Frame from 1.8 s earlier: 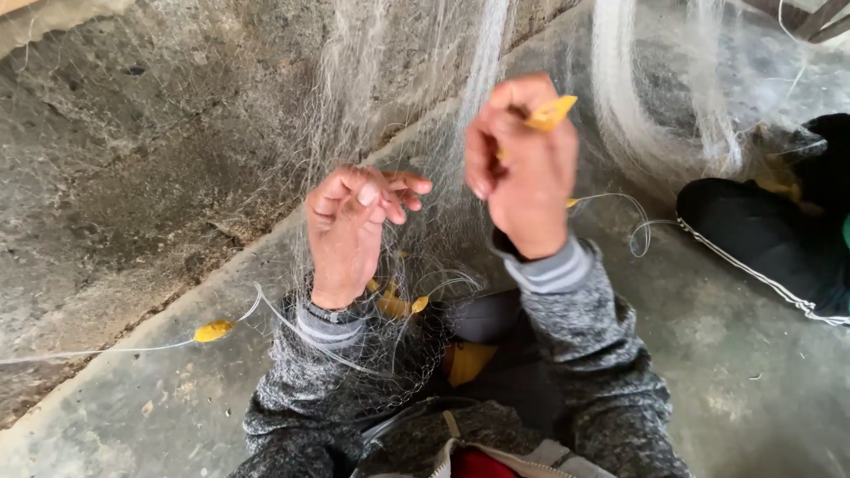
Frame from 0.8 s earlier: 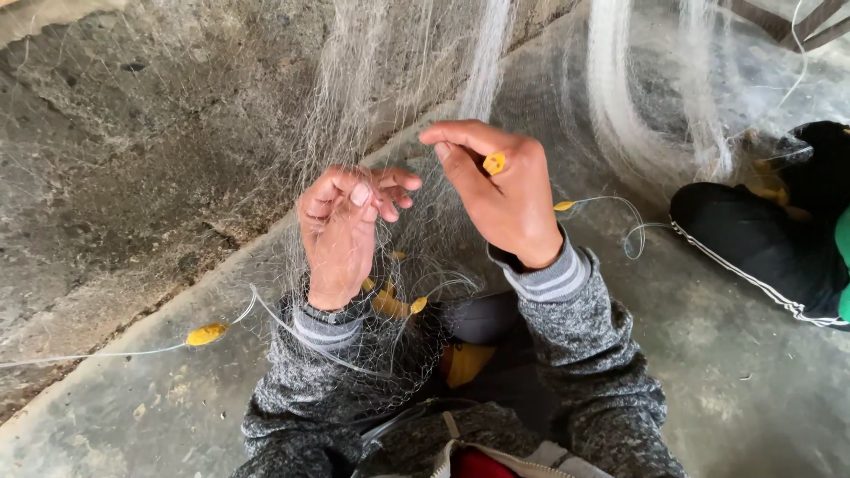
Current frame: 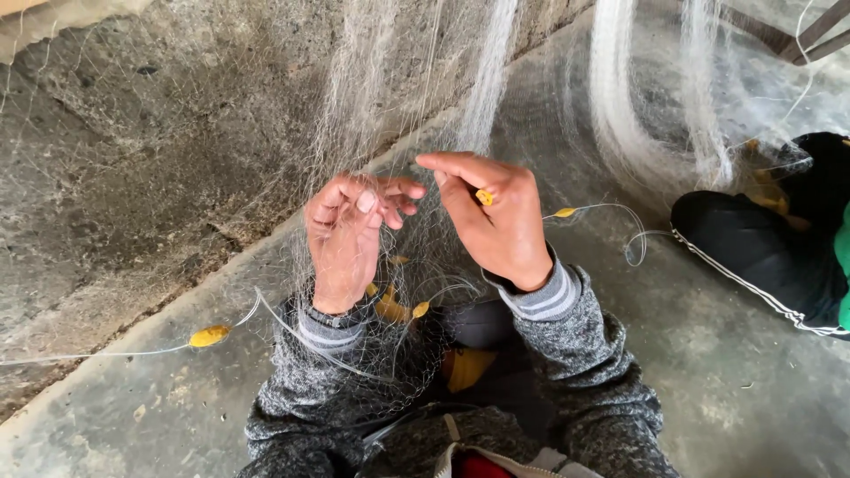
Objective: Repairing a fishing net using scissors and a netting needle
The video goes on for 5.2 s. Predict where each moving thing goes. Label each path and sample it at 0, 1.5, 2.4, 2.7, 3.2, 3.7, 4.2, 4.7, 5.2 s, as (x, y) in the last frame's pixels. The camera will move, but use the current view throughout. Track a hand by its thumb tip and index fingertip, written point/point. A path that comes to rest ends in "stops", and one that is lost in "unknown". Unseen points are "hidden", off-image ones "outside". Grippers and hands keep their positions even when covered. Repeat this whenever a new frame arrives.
yellow netting needle: (486, 197) (485, 200) (539, 206) (584, 164) (736, 66) (427, 137) (381, 114) (406, 120) (392, 123)
translucent white fishing net: (375, 183) (375, 182) (384, 172) (380, 175) (362, 144) (337, 135) (341, 133) (346, 132) (336, 136)
left hand: (370, 199)/(382, 212) (350, 201)/(370, 210) (371, 198)/(385, 181) (385, 176)/(375, 150) (360, 145)/(364, 141) (333, 142)/(338, 129) (341, 141)/(344, 133) (345, 138)/(352, 133) (330, 145)/(343, 147)
right hand: (440, 172)/(410, 161) (447, 180)/(419, 168) (502, 165)/(477, 137) (477, 157)/(430, 142) (616, 36)/(621, 29) (444, 120)/(457, 142) (397, 108)/(381, 110) (396, 117)/(382, 114) (390, 121)/(376, 73)

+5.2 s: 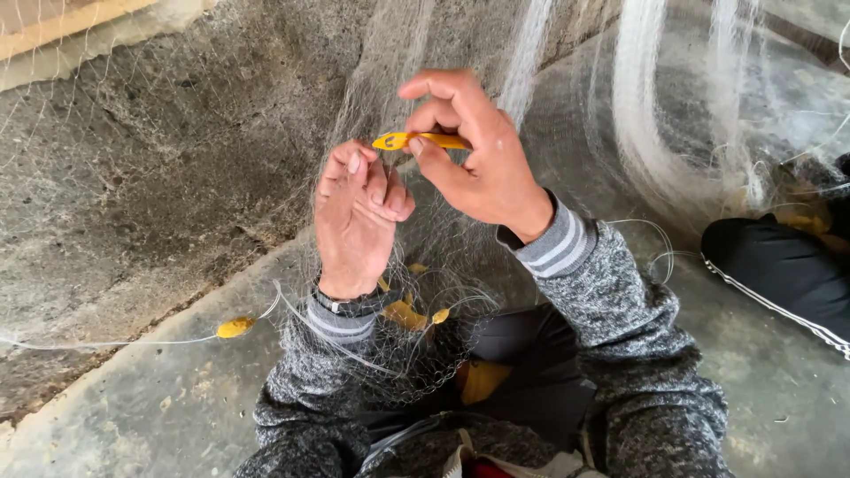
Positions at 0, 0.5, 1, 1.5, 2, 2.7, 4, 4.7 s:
yellow netting needle: (420, 141) (420, 125) (560, 169) (435, 133) (428, 126) (450, 135) (446, 142) (458, 159)
translucent white fishing net: (365, 151) (380, 154) (390, 149) stops
left hand: (358, 160)/(372, 162) (384, 168)/(401, 165) (390, 161)/(406, 161) (387, 157)/(400, 159) (388, 153)/(403, 157) (384, 151)/(397, 155) (383, 151)/(397, 157) (388, 155)/(402, 151)
right hand: (418, 138)/(406, 92) (432, 120)/(429, 107) (568, 153)/(543, 155) (465, 130)/(467, 145) (454, 122)/(437, 119) (443, 130)/(426, 130) (427, 135)/(435, 135) (479, 164)/(460, 169)

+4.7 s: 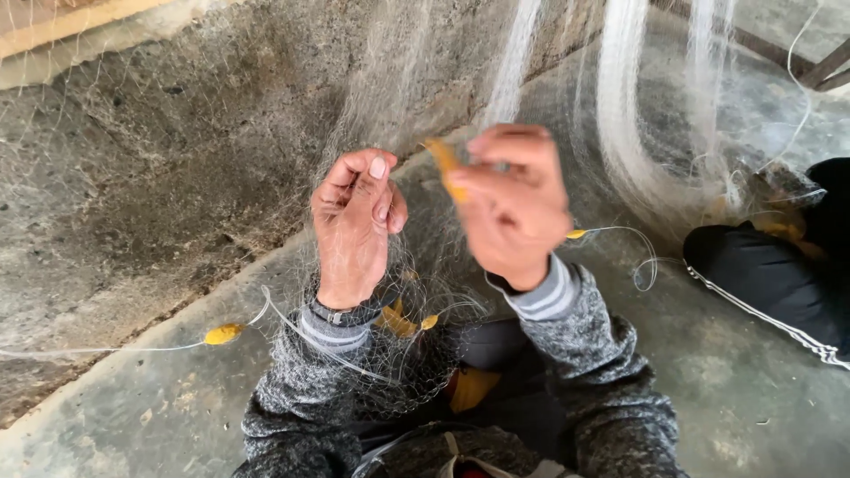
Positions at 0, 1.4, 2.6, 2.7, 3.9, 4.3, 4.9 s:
yellow netting needle: (448, 169) (517, 233) (438, 319) (454, 300) (524, 209) (497, 387) (394, 435)
translucent white fishing net: (377, 157) (362, 163) (371, 193) (371, 193) (390, 202) (383, 203) (383, 207)
left hand: (379, 165)/(393, 161) (355, 169)/(368, 181) (355, 202)/(376, 209) (345, 205)/(375, 203) (339, 231)/(386, 239) (355, 219)/(385, 235) (387, 245)/(386, 223)
right hand: (468, 174)/(449, 179) (478, 237)/(474, 239) (431, 306)/(409, 313) (440, 284)/(411, 282) (501, 215)/(477, 183) (470, 365)/(442, 340) (365, 408)/(349, 391)

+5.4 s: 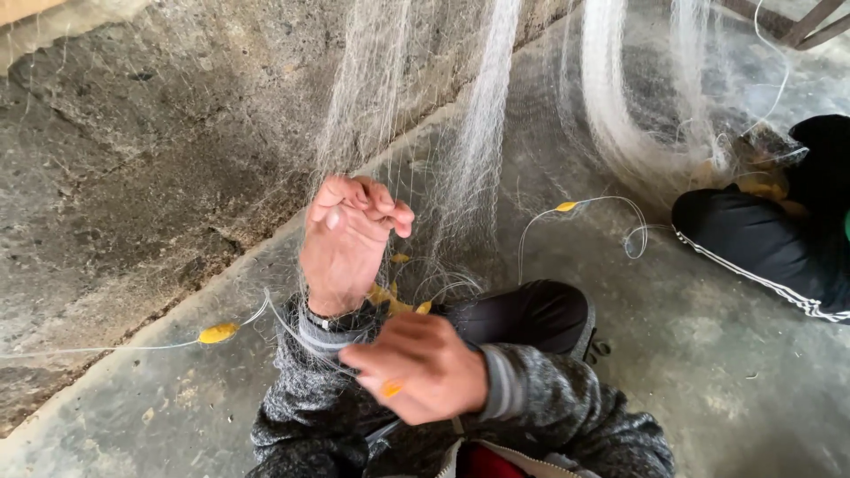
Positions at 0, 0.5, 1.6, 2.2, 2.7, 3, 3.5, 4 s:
yellow netting needle: (392, 389) (574, 262) (418, 185) (414, 196) (394, 205) (495, 207) (513, 125) (381, 206)
translucent white fishing net: (359, 183) (354, 183) (354, 185) (356, 186) (353, 182) (341, 178) (345, 172) (333, 167)
left hand: (341, 213)/(362, 206) (321, 210)/(360, 206) (324, 220)/(365, 216) (327, 216)/(366, 212) (336, 207)/(359, 187) (350, 207)/(360, 173) (327, 218)/(369, 149) (341, 178)/(354, 175)
right hand: (370, 365)/(354, 355) (570, 270)/(532, 243) (444, 188)/(423, 174) (422, 195)/(428, 166) (406, 197)/(389, 204) (503, 214)/(513, 206) (507, 145)/(495, 110) (411, 173)/(379, 188)

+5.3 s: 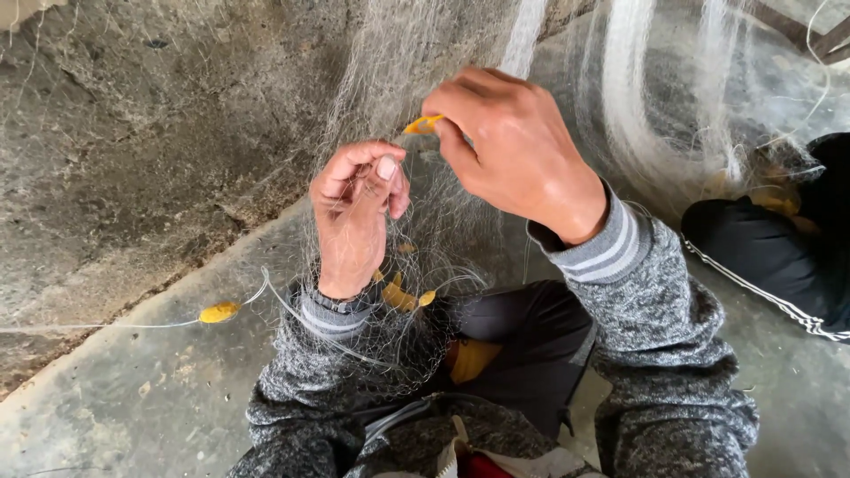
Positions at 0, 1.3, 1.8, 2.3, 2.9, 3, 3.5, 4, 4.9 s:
yellow netting needle: (424, 125) (567, 124) (490, 147) (459, 144) (486, 153) (491, 153) (484, 159) (482, 162) (502, 164)
translucent white fishing net: (379, 154) (371, 152) (368, 154) (359, 152) (387, 154) (390, 154) (387, 158) (389, 159) (374, 164)
left hand: (386, 164)/(400, 156) (353, 170)/(386, 156) (325, 198)/(385, 170) (265, 181)/(353, 168) (294, 181)/(392, 176) (293, 184)/(395, 180) (278, 194)/(391, 187) (276, 203)/(397, 189) (280, 204)/(382, 194)
right hand: (449, 112)/(442, 122) (581, 107)/(571, 107) (463, 154)/(476, 139) (431, 161)/(422, 150) (450, 166)/(452, 170) (453, 165)/(455, 171) (446, 172)/(451, 173) (450, 171)/(449, 169) (465, 172)/(458, 150)

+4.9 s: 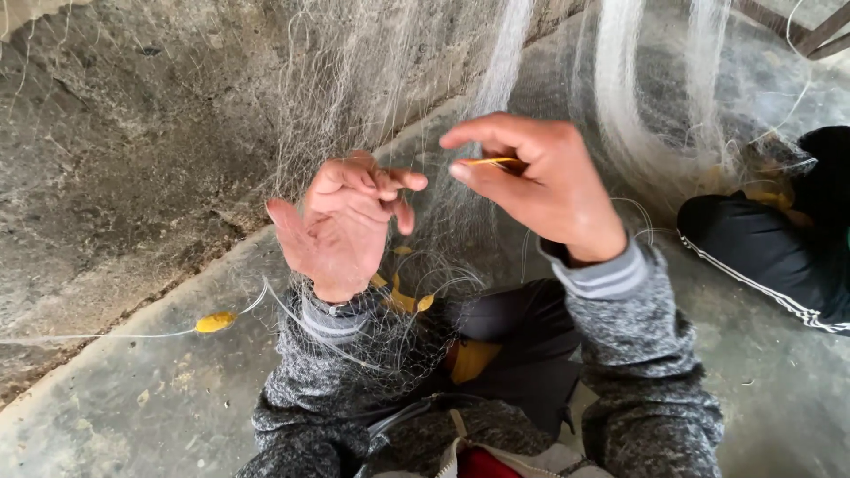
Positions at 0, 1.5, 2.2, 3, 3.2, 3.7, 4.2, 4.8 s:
yellow netting needle: (489, 162) (471, 157) (520, 181) (516, 104) (488, 83) (464, 60) (467, 66) (491, 120)
translucent white fishing net: (361, 165) (370, 167) (360, 172) (358, 172) (354, 172) (354, 169) (347, 169) (340, 167)
left hand: (269, 207)/(370, 194) (284, 243)/(375, 215) (305, 223)/(377, 215) (300, 222)/(369, 215) (299, 224)/(367, 214) (297, 222)/(366, 209) (276, 211)/(351, 207) (302, 204)/(337, 194)
right hand: (453, 171)/(444, 149) (433, 167)/(426, 167) (489, 187)/(477, 135) (501, 90)/(495, 107) (493, 66)/(482, 83) (470, 44)/(469, 62) (472, 48)/(468, 74) (470, 102)/(473, 114)

